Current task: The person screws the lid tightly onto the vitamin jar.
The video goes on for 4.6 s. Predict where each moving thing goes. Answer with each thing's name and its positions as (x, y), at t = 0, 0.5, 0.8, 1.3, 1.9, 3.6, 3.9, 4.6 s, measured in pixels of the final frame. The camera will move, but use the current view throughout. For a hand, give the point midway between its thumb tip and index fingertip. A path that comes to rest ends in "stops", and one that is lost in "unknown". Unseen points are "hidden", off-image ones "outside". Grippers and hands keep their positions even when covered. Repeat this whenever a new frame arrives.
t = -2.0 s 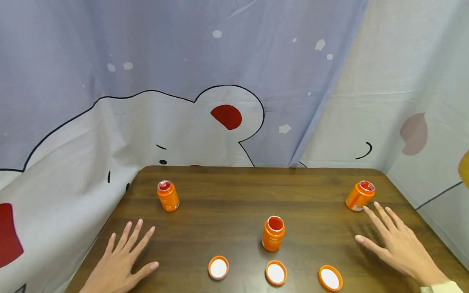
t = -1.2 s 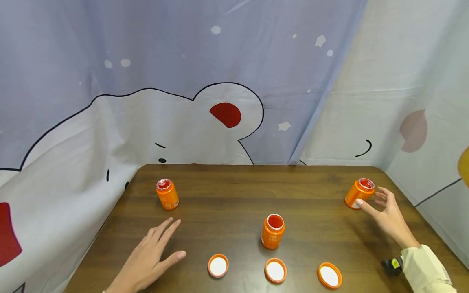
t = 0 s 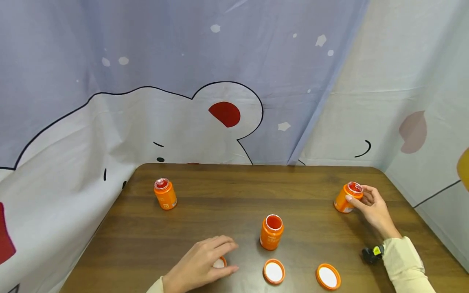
orange vitamin jar: (348, 198) (341, 205) (333, 212) (327, 221) (324, 228) (329, 232) (325, 237) (325, 239)
orange jar lid with white lining: (328, 277) (328, 277) (328, 277) (328, 277) hidden (340, 239) (330, 229) (331, 228)
left hand: (238, 257) (260, 270) (281, 274) (310, 272) (348, 280) (346, 245) (334, 232) (329, 224)
right hand: (351, 192) (341, 200) (334, 207) (327, 215) (325, 223) (325, 229) (325, 233) (323, 233)

